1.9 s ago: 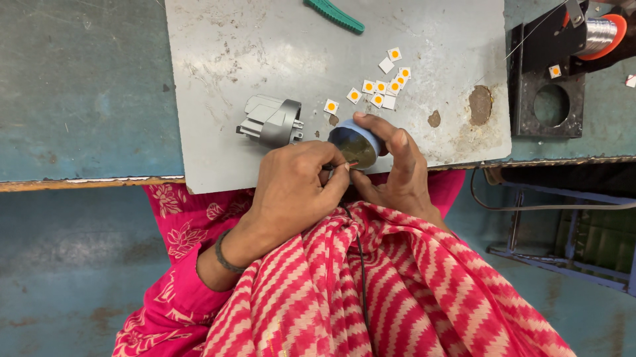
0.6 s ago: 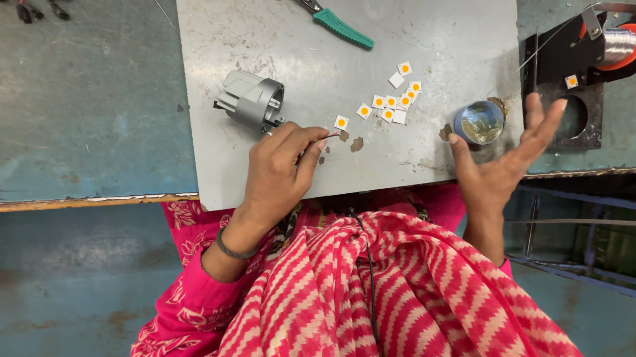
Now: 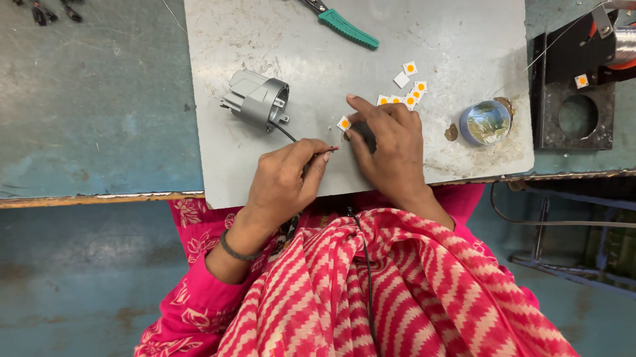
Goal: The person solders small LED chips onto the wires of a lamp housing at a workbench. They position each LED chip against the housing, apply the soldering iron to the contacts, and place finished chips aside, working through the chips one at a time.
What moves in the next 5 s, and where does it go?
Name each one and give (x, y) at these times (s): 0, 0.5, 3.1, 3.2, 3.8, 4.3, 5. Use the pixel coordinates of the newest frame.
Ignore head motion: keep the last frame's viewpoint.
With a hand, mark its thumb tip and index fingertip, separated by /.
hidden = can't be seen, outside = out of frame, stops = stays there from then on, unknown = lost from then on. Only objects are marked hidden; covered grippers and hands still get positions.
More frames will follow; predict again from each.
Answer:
blue soldering iron: hidden hidden (593, 160) (551, 152) (466, 138) (460, 148) (461, 146)
white and yellow LED chip: (344, 124) (341, 143) stops
grey lamp housing with wire: (258, 100) (257, 104) (266, 110) (267, 110) stops
left hand: (326, 153)/(325, 146) (325, 151)/(320, 148) (332, 156)/(325, 163) (333, 155)/(327, 161) stops
right hand: (351, 133)/(351, 96) (347, 154)/(355, 118) (620, 173)/(606, 174) (589, 156)/(577, 158) (455, 125)/(455, 134) (438, 137)/(443, 143) (438, 135)/(441, 140)

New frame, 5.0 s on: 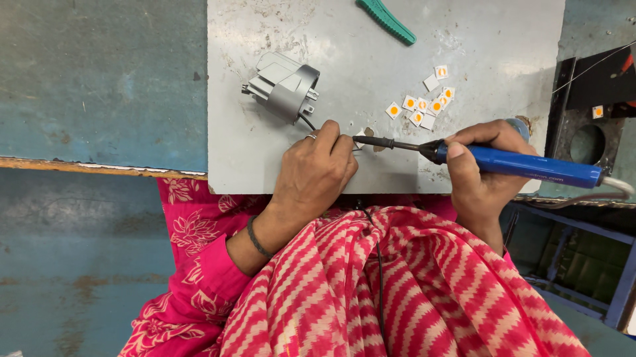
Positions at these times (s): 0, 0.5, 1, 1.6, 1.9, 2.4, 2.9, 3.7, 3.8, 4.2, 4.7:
blue soldering iron: (477, 159) (475, 162) (480, 161) (470, 173) (480, 169) (475, 166) (484, 164) (485, 158) (482, 159) stops
right hand: (456, 144)/(456, 149) (447, 150)/(451, 151) (458, 147)/(463, 151) (441, 157)/(452, 152) (451, 156)/(460, 155) (450, 155)/(456, 156) (462, 151)/(468, 152) (463, 146)/(467, 148) (460, 146)/(465, 149) stops

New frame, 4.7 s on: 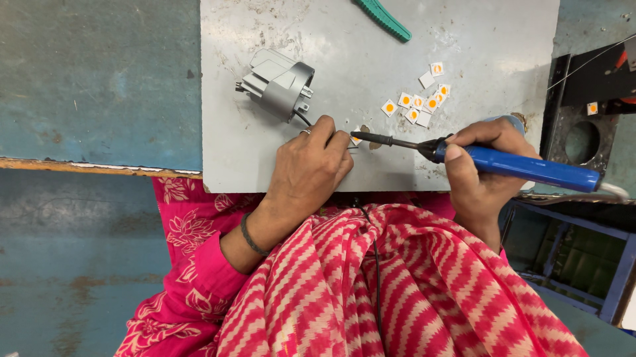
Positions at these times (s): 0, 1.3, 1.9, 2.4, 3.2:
blue soldering iron: (474, 158) (425, 116) (374, 116) (367, 115) (366, 104)
white and yellow LED chip: (356, 138) (356, 138) (347, 142) stops
grey lamp housing with wire: (278, 85) (272, 84) (263, 78) (259, 78) (265, 78)
left hand: (342, 149)/(337, 147) (338, 151)/(336, 148) (327, 140)/(326, 136) (323, 140)/(323, 133) (328, 140)/(328, 135)
right hand: (452, 145)/(457, 149) (410, 140)/(420, 121) (359, 151)/(366, 129) (344, 154)/(361, 130) (347, 147)/(360, 117)

